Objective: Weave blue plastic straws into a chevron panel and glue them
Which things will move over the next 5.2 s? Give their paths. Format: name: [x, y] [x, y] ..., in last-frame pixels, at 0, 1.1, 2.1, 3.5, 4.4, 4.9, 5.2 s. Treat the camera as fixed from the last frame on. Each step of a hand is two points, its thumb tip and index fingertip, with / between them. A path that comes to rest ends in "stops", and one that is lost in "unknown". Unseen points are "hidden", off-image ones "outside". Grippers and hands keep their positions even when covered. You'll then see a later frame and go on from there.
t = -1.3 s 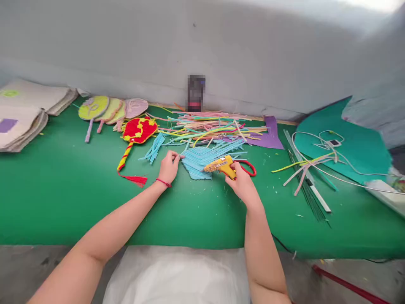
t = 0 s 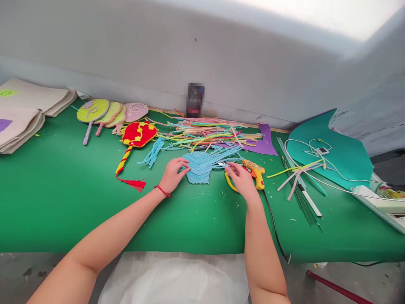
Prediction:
left hand: [189, 169]/[189, 170] [208, 200]/[210, 177] [202, 195]/[198, 174] [200, 193]/[200, 177] [199, 189]/[197, 173] [190, 174]/[187, 164] [195, 181]/[195, 166]
right hand: [226, 168]/[226, 165] [215, 170]/[216, 171] [213, 170]/[215, 172] [211, 170]/[213, 172] [211, 169]/[212, 172] [219, 166]/[219, 170] [212, 170]/[212, 172]

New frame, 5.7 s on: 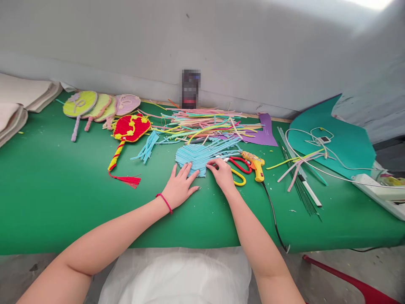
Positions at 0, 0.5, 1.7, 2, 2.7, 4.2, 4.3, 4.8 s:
left hand: [199, 186]/[199, 171] [199, 186]/[197, 170] [193, 178]/[193, 181] [191, 173]/[194, 171] [193, 179]/[194, 172] stops

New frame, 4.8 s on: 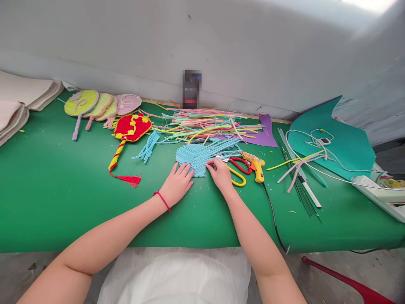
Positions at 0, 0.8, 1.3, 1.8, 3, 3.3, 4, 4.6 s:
left hand: [193, 180]/[194, 172] [192, 183]/[186, 166] [192, 182]/[190, 163] [191, 180]/[187, 164] [189, 178]/[187, 164] [184, 169]/[185, 160] [174, 159]/[175, 158] [174, 159]/[175, 158]

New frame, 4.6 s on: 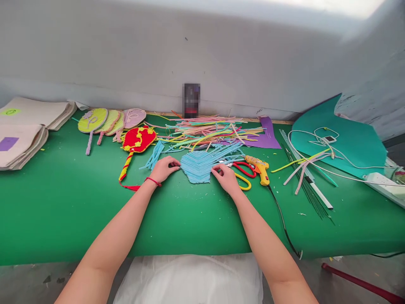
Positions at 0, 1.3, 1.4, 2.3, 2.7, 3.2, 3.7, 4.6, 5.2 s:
left hand: [180, 167]/[181, 166] [181, 167]/[181, 166] [180, 165]/[180, 163] [202, 191]/[206, 181] unknown
right hand: [213, 171]/[212, 171] [212, 171]/[212, 172] [213, 169]/[213, 171] [231, 173]/[225, 157] [223, 166]/[222, 166] [234, 160]/[232, 161] [206, 177]/[204, 179] [219, 167]/[217, 171] [219, 167]/[217, 170]

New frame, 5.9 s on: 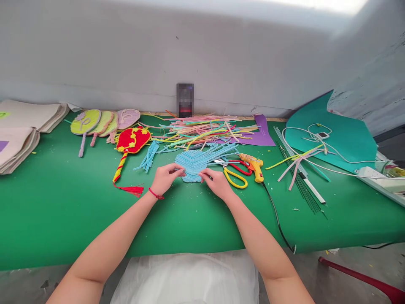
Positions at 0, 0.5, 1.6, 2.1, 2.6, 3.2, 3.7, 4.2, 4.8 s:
left hand: [186, 170]/[184, 171] [158, 149]/[156, 153] [149, 148]/[145, 149] [186, 170]/[186, 158] [180, 161]/[184, 165] [183, 165]/[185, 167] [187, 169]/[184, 170] [181, 174]/[181, 176] [190, 182]/[192, 168]
right hand: [200, 174]/[199, 178] [215, 164]/[213, 168] [212, 165]/[211, 170] [204, 171]/[203, 175] [201, 174]/[200, 176] [203, 173]/[202, 176] [199, 177]/[197, 180] stops

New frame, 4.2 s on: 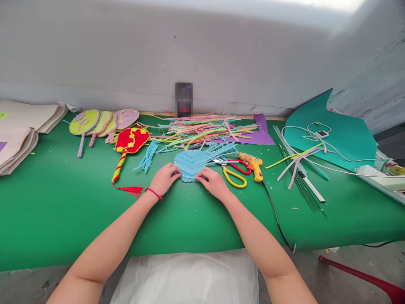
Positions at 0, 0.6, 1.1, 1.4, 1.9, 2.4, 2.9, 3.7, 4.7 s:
left hand: [180, 174]/[180, 176] [189, 182]/[191, 167] [185, 175]/[190, 169] [183, 172]/[185, 172] [173, 166]/[177, 164] [177, 171]/[178, 171] [176, 170]/[178, 170] [176, 170]/[178, 165] [190, 188]/[190, 171]

